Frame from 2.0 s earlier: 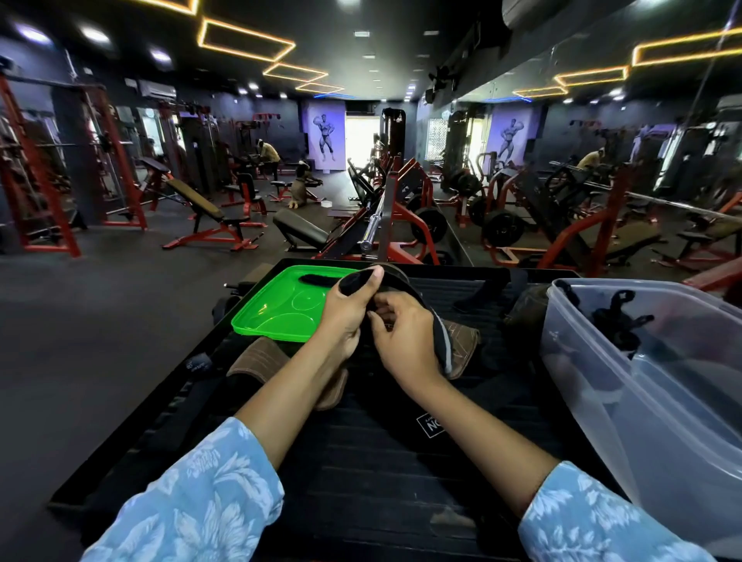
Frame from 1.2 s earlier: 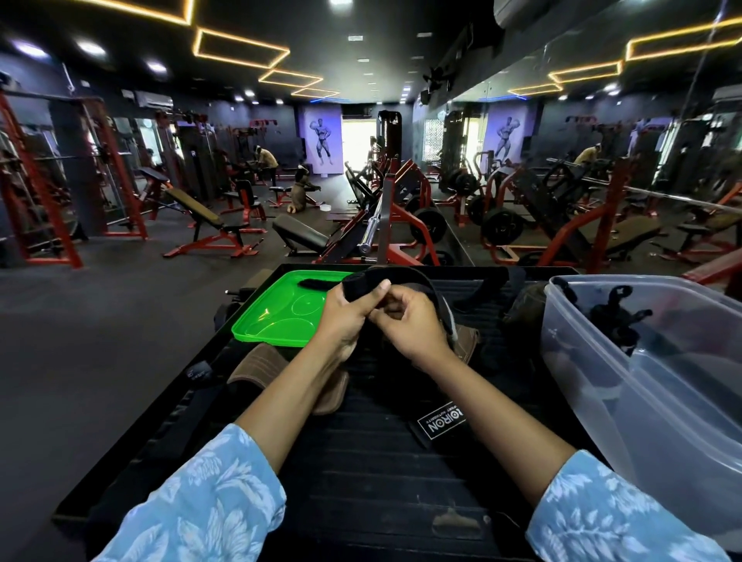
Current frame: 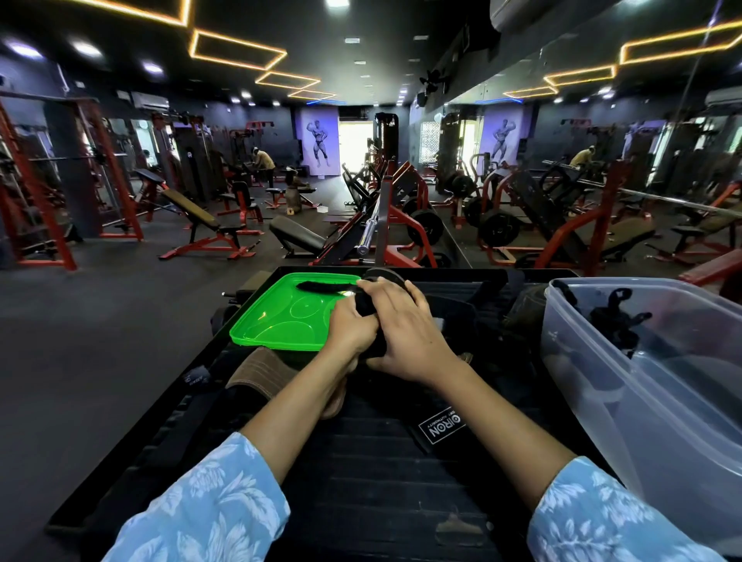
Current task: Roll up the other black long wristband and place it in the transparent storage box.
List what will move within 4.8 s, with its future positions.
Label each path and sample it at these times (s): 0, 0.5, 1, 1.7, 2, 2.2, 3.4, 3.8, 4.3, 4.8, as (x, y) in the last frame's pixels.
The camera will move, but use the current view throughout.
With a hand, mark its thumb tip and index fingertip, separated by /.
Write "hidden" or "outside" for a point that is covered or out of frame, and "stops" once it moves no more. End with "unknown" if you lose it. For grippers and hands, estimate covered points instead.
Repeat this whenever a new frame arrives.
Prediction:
black wristband with grey stripe: (366, 301) (359, 288) (365, 300) (361, 289) (356, 288) (363, 293) (359, 296) (367, 299) (367, 293) (373, 300)
left hand: (389, 309)/(384, 313) (382, 286)/(371, 282) (357, 255)/(394, 274) (389, 293)/(390, 289) (371, 276)/(375, 281) (377, 276)/(377, 291) (383, 289)/(385, 291) (376, 274)/(380, 292) (385, 292)/(382, 294) (385, 292)/(383, 292)
right hand: (358, 356)/(359, 279) (364, 318)/(381, 290) (363, 323)/(371, 297) (367, 324)/(360, 298) (361, 316)/(372, 298) (356, 332)/(372, 305) (357, 329)/(363, 312) (362, 332)/(374, 302) (359, 322)/(368, 308) (366, 318)/(378, 300)

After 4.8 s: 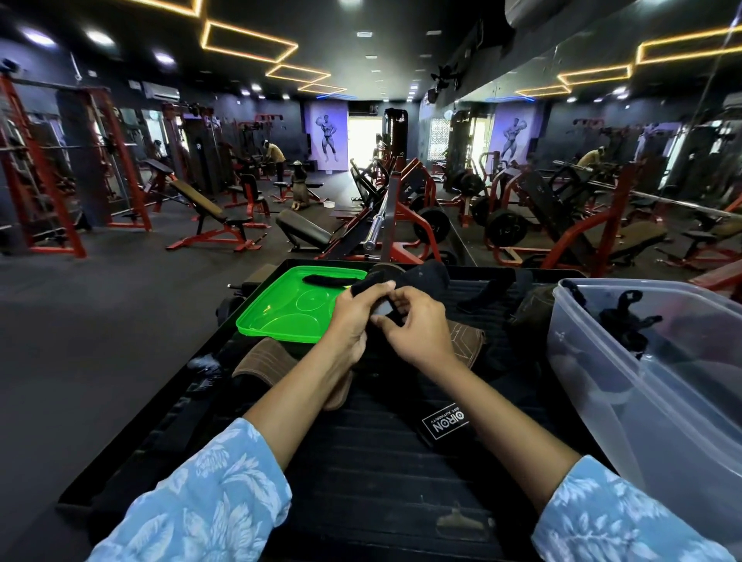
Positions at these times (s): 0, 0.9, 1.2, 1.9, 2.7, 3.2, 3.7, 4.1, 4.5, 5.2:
black wristband with grey stripe: (380, 294) (373, 288) (374, 290) (367, 293) (417, 310) (415, 320) (402, 300) (358, 385) (289, 475) (382, 411)
left hand: (392, 287)/(390, 287) (389, 275)/(378, 288) (385, 274)/(387, 283) (341, 253)/(381, 273) (426, 310)/(428, 300) (416, 294)/(429, 299) (413, 279)/(418, 271) (370, 439)/(382, 321) (295, 533)/(324, 381) (443, 431)/(366, 369)
right hand: (373, 312)/(385, 295) (364, 311)/(377, 298) (398, 283)/(418, 270) (376, 301)/(380, 287) (444, 272)/(405, 295) (440, 273)/(411, 305) (394, 348)/(405, 260) (374, 432)/(389, 315) (320, 522)/(338, 377) (422, 482)/(414, 374)

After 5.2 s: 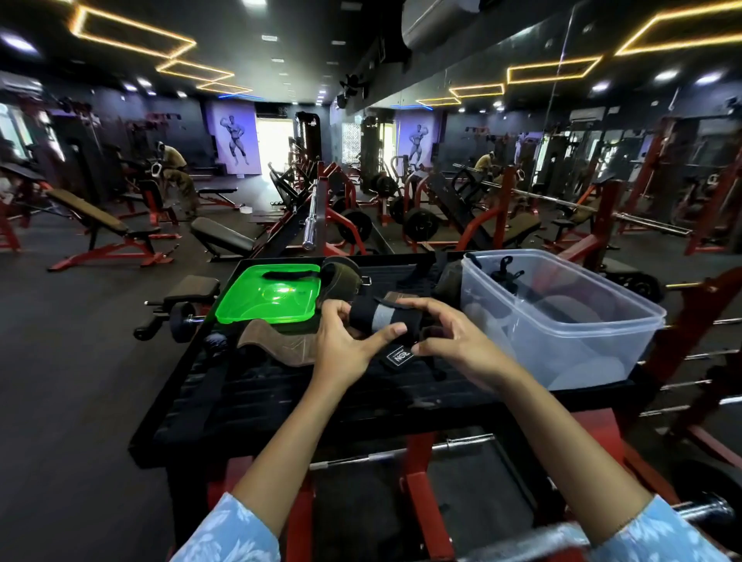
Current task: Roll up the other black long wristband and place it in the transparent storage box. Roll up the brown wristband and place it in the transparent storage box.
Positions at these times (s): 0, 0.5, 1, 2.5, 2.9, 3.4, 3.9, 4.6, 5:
black wristband with grey stripe: (383, 317) (491, 276) (569, 284) (540, 304) hidden hidden hidden hidden hidden
brown padded wristband with black PROIRON strap: (279, 345) (279, 345) (279, 345) (279, 345) (257, 334) (301, 336) (302, 284) (345, 274) (334, 281)
left hand: (412, 332)/(358, 311) (479, 297)/(458, 295) (514, 271)/(493, 268) (384, 318)/(394, 322) (313, 337)/(298, 327) (280, 324)/(281, 307) (298, 274)/(305, 272) (268, 277)/(274, 289) (342, 278)/(345, 306)
right hand: (407, 352)/(392, 304) (486, 275)/(483, 260) (543, 271)/(547, 262) (408, 314)/(402, 307) (306, 331)/(315, 328) (307, 317)/(314, 323) (345, 259)/(354, 259) (381, 253)/(388, 252) (350, 270)/(348, 268)

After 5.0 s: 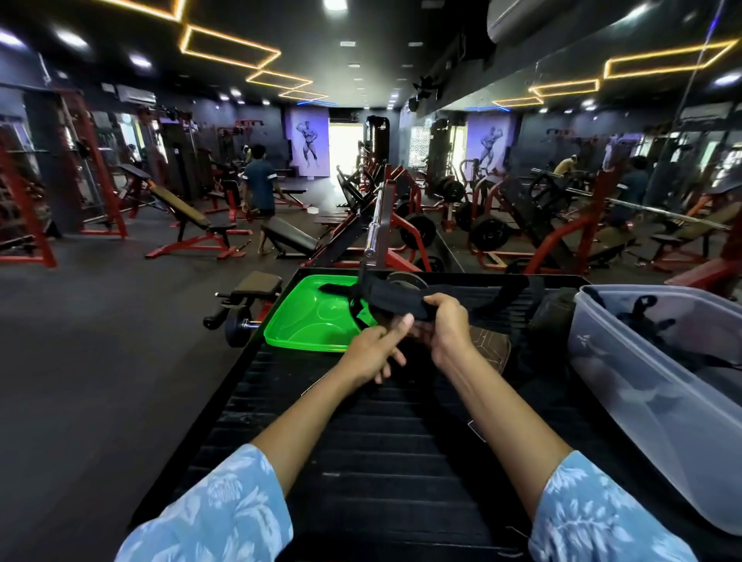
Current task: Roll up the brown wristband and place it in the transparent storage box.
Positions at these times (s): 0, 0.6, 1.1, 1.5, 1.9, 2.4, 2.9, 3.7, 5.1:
brown padded wristband with black PROIRON strap: (400, 308) (401, 326) (376, 311) (361, 320) (374, 348) (393, 286) (390, 280) (367, 301) (373, 323)
left hand: (413, 313)/(412, 346) (384, 323)/(386, 315) (350, 322)/(363, 320) (362, 312)/(344, 315) (383, 331)/(378, 324) (339, 279)/(379, 301) (397, 310)/(403, 307) (358, 305)/(354, 316) (367, 321)/(358, 312)
right hand: (423, 300)/(420, 298) (422, 295)/(414, 300) (374, 310)/(374, 308) (355, 371)/(355, 358) (391, 327)/(383, 331) (403, 302)/(402, 294) (388, 300)/(388, 298) (407, 295)/(410, 293) (392, 319)/(390, 286)

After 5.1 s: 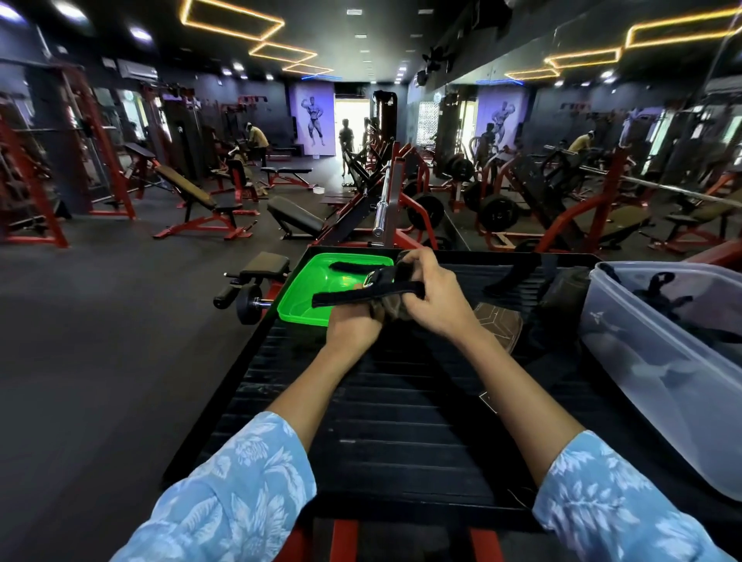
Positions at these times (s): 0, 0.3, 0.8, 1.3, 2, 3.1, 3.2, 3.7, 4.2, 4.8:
brown padded wristband with black PROIRON strap: (387, 298) (391, 296) (394, 295) (397, 295) (402, 296) (398, 297) (398, 297) (405, 299) (413, 290) (387, 299)
left hand: (380, 297)/(371, 288) (384, 303)/(368, 298) (380, 307)/(360, 274) (386, 310)/(371, 254) (390, 305)/(376, 296) (391, 305)/(381, 282) (389, 306)/(381, 274) (393, 304)/(379, 243) (390, 300)/(370, 241) (362, 301)/(360, 317)
right hand: (407, 293)/(404, 261) (416, 276)/(409, 233) (442, 273)/(407, 246) (451, 275)/(412, 263) (436, 273)/(419, 263) (414, 268)/(424, 271) (415, 269)/(423, 271) (408, 265)/(414, 264) (431, 258)/(441, 255) (411, 263)/(401, 254)

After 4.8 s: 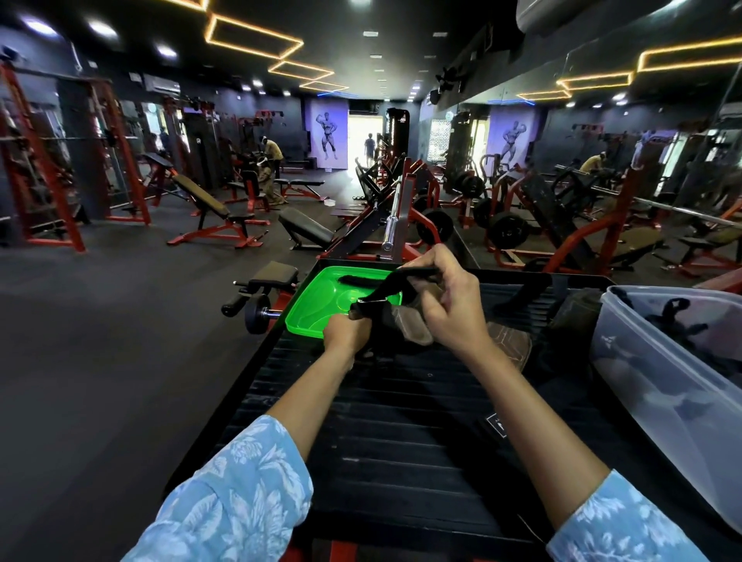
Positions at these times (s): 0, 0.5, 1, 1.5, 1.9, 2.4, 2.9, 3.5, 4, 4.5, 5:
brown padded wristband with black PROIRON strap: (394, 315) (407, 309) (409, 317) (403, 326) (399, 325) (397, 324) (395, 323) (402, 322) (404, 321) (410, 321) (396, 345)
left hand: (369, 316)/(366, 332) (375, 308)/(377, 313) (400, 292)/(383, 295) (393, 285)/(388, 309) (388, 284)/(387, 310) (394, 285)/(396, 295) (388, 297)/(385, 305) (355, 269)/(401, 301) (395, 285)/(396, 292) (400, 292)/(396, 289) (356, 292)/(364, 308)
right hand: (419, 281)/(409, 272) (437, 259)/(431, 244) (434, 282)/(448, 276) (457, 283)/(467, 287) (433, 274)/(444, 262) (410, 305)/(409, 263) (406, 311)/(405, 271) (408, 320)/(403, 282) (404, 311)/(411, 267) (417, 291)/(416, 294) (412, 278)/(402, 321)

